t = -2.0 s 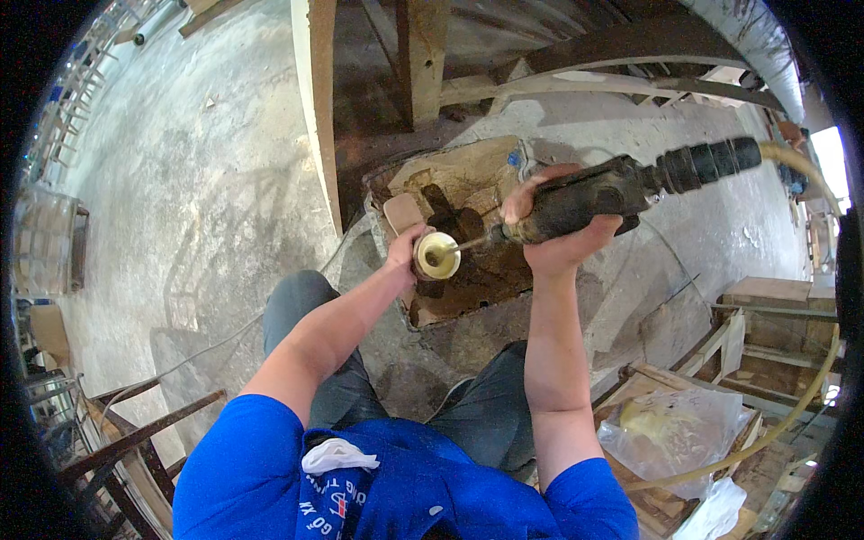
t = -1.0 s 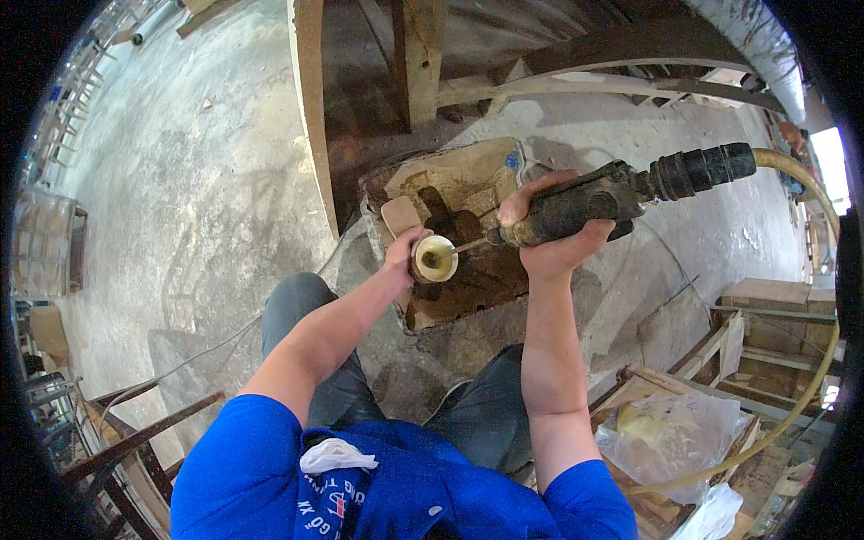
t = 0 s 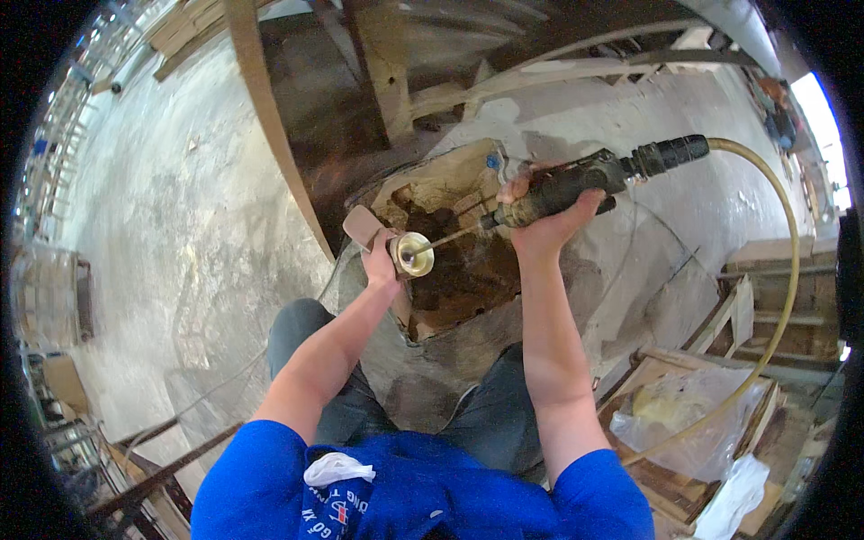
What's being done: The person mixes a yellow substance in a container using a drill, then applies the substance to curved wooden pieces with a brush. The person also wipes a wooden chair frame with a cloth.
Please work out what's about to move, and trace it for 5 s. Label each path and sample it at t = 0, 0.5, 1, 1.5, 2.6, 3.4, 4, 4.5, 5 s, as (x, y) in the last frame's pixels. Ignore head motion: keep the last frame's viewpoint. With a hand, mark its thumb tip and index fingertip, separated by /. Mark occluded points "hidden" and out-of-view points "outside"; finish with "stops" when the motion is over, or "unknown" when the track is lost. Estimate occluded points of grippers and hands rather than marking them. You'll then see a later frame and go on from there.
pneumatic mixing drill: (567, 186) (564, 183) (556, 180) (551, 177) (549, 172) (554, 191) (553, 195) stops
glue cup with cardboard tab: (413, 254) (404, 254) (401, 256) (400, 260) (403, 263) (423, 273) stops
left hand: (385, 229)/(390, 230) (377, 229)/(385, 230) (375, 229)/(382, 230) (378, 233)/(384, 234) (383, 235)/(391, 238) (415, 242)/(431, 252) stops
right hand: (607, 192)/(545, 167) (593, 179)/(543, 162) (583, 171)/(537, 160) (572, 165)/(539, 159) (575, 163)/(534, 157) (583, 197)/(511, 173) (578, 206)/(512, 173) stops

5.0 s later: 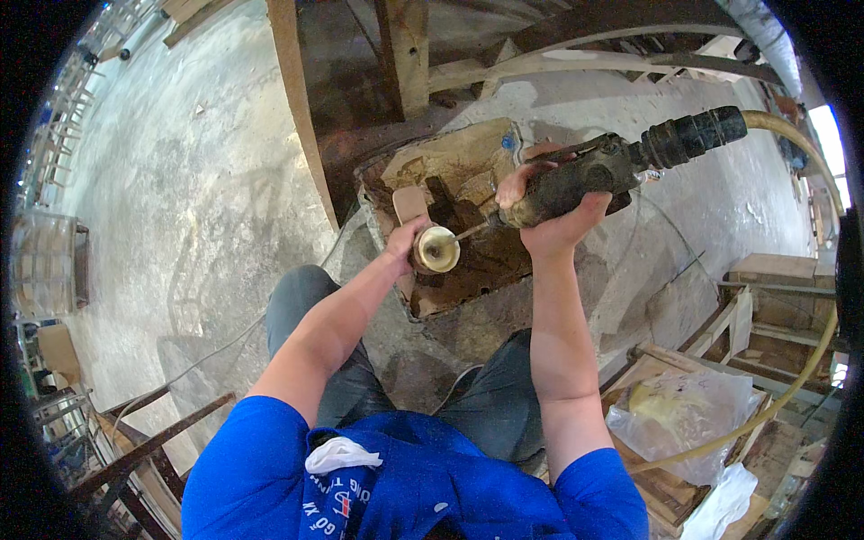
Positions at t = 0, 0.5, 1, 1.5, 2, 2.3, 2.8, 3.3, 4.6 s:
pneumatic mixing drill: (578, 180) (585, 183) (593, 188) (592, 184) (592, 183) (601, 184) (623, 194) (631, 194) (571, 209)
glue cup with cardboard tab: (436, 250) (434, 247) (435, 248) (434, 248) (435, 250) (430, 245) (428, 231) (428, 223) (411, 263)
left hand: (426, 214)/(436, 223) (424, 211)/(436, 223) (424, 213)/(437, 224) (423, 212)/(437, 221) (424, 214)/(437, 224) (417, 212)/(431, 222) (406, 205)/(427, 210) (402, 192)/(425, 197) (373, 241)/(399, 241)
right hand: (609, 194)/(534, 148) (620, 200)/(537, 149) (629, 208)/(545, 146) (626, 203)/(543, 149) (628, 201)/(547, 146) (641, 203)/(564, 148) (672, 223)/(600, 152) (683, 218)/(617, 155) (588, 196)/(566, 182)

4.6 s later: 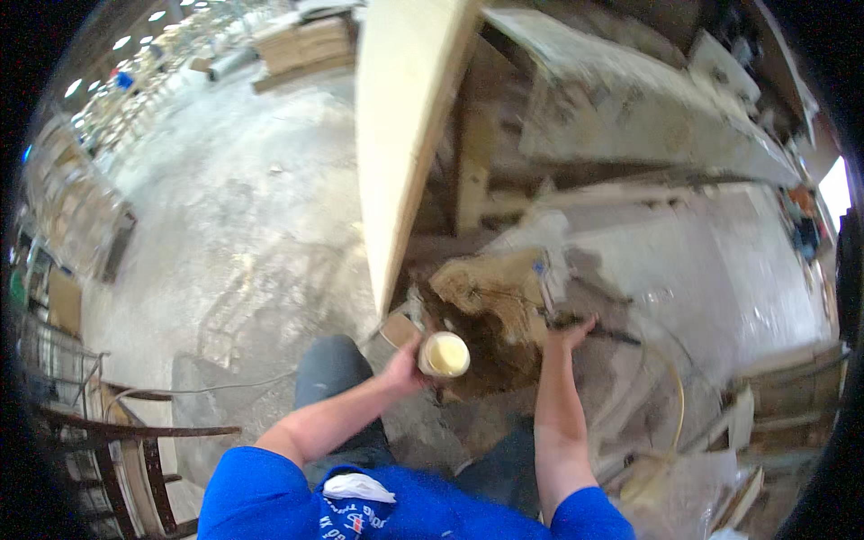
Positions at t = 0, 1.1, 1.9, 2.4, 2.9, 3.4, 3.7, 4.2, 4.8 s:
glue cup with cardboard tab: (444, 355) (436, 449) hidden hidden hidden hidden hidden hidden hidden
left hand: (418, 331)/(437, 336) (444, 407)/(452, 422) unknown
right hand: (599, 315)/(582, 302) (530, 419)/(525, 424) (500, 439)/(504, 434) outside unknown

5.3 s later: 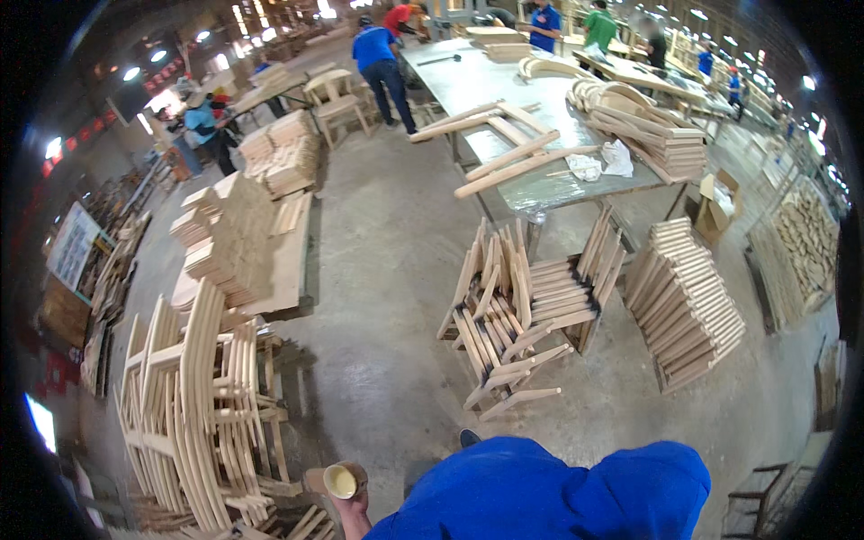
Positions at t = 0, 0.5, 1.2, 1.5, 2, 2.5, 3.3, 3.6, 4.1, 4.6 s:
glue cup with cardboard tab: (342, 481) (262, 354) (330, 200) (375, 171) (413, 141) (389, 122) (391, 101) (399, 99) (451, 105) (547, 147)
U-shaped wooden chair leg frame: (520, 116) (520, 116) (520, 116) (520, 116) (520, 116) (467, 65) (446, 58) (444, 54) (454, 60) (454, 60)
H-shaped wooden chair leg frame: (509, 132) (509, 132) (509, 132) (509, 132) (508, 120) (476, 99) (470, 78) (478, 78) stops
left hand: (328, 475)/(338, 467) (256, 343)/(266, 339) (328, 178)/(339, 180) (379, 147)/(391, 156) (427, 131)/(428, 140) (396, 107)/(401, 113) (395, 92)/(401, 94) (403, 89)/(407, 92) (464, 101)/(468, 109) (432, 84)/(435, 86)
right hand: (561, 430)/(566, 437) (453, 292)/(463, 301) (567, 165)/(583, 174) (520, 181)/(539, 186) (490, 180)/(512, 190) (450, 146)/(471, 145) (450, 101)/(469, 103) (435, 89)/(441, 91) (476, 104)/(476, 108) (582, 153)/(589, 158)

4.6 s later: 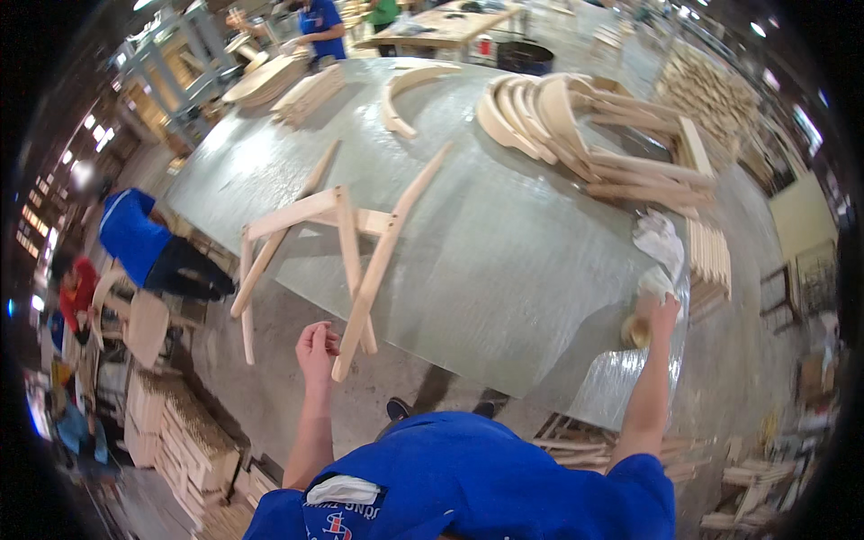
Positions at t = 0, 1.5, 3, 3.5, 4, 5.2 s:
U-shaped wooden chair leg frame: (292, 215) (295, 171) (312, 201) (314, 220) (305, 237) (299, 164)
H-shaped wooden chair leg frame: (359, 220) (328, 218) (368, 215) stops
large white cloth: (659, 240) (659, 240) (672, 231) (482, 155) (319, 229) (369, 264)
left hand: (321, 326)/(330, 326) (183, 145)/(178, 143) outside (273, 15)/(246, 25) (265, 17)/(250, 27) (215, 71)/(200, 65)
right hand: (656, 291)/(662, 288) (358, 362)/(373, 380) (675, 226)/(678, 230) (509, 135)/(517, 128) (314, 195)/(318, 191) (366, 233)/(365, 233)

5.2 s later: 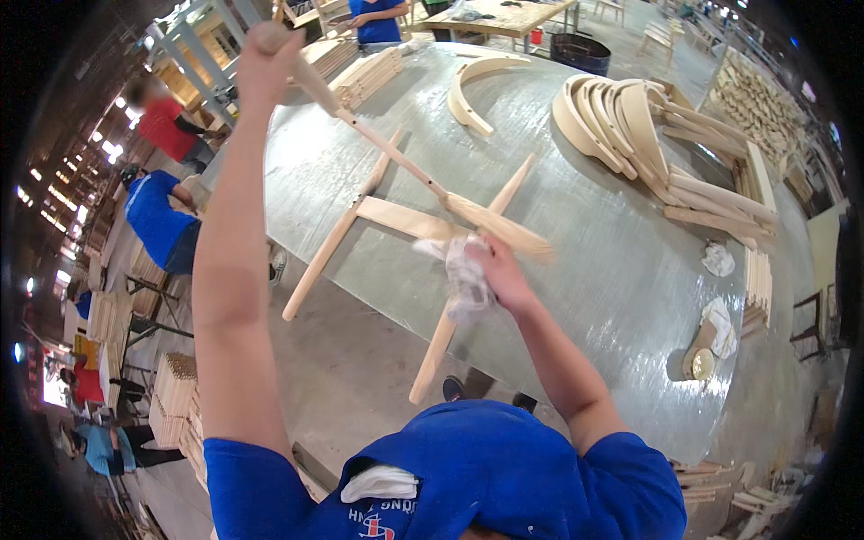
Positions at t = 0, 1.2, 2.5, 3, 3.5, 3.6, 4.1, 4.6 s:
U-shaped wooden chair leg frame: (391, 153) (425, 162) (427, 172) (409, 150) (388, 156) stops
H-shaped wooden chair leg frame: (405, 221) (405, 221) (405, 221) (424, 202) (415, 210) stops
large white cloth: (463, 274) (705, 389) (735, 287) stops
thin wooden glue brush: hidden hidden hidden hidden (730, 382) (730, 382) (737, 384) (745, 356)
left hand: (302, 35)/(280, 27) (298, 213)/(304, 209) (408, 305)/(396, 281) (384, 281)/(384, 255) (518, 333)/(533, 313) (574, 350)/(588, 334) (695, 337)/(689, 328) (690, 349)/(682, 340)
right hand: (471, 245)/(466, 243) (753, 374)/(749, 359) (483, 410)/(483, 397) (385, 339)/(386, 342) (590, 457)/(581, 457) (624, 487)/(617, 487) (708, 401)/(713, 397) (715, 383)/(723, 371)

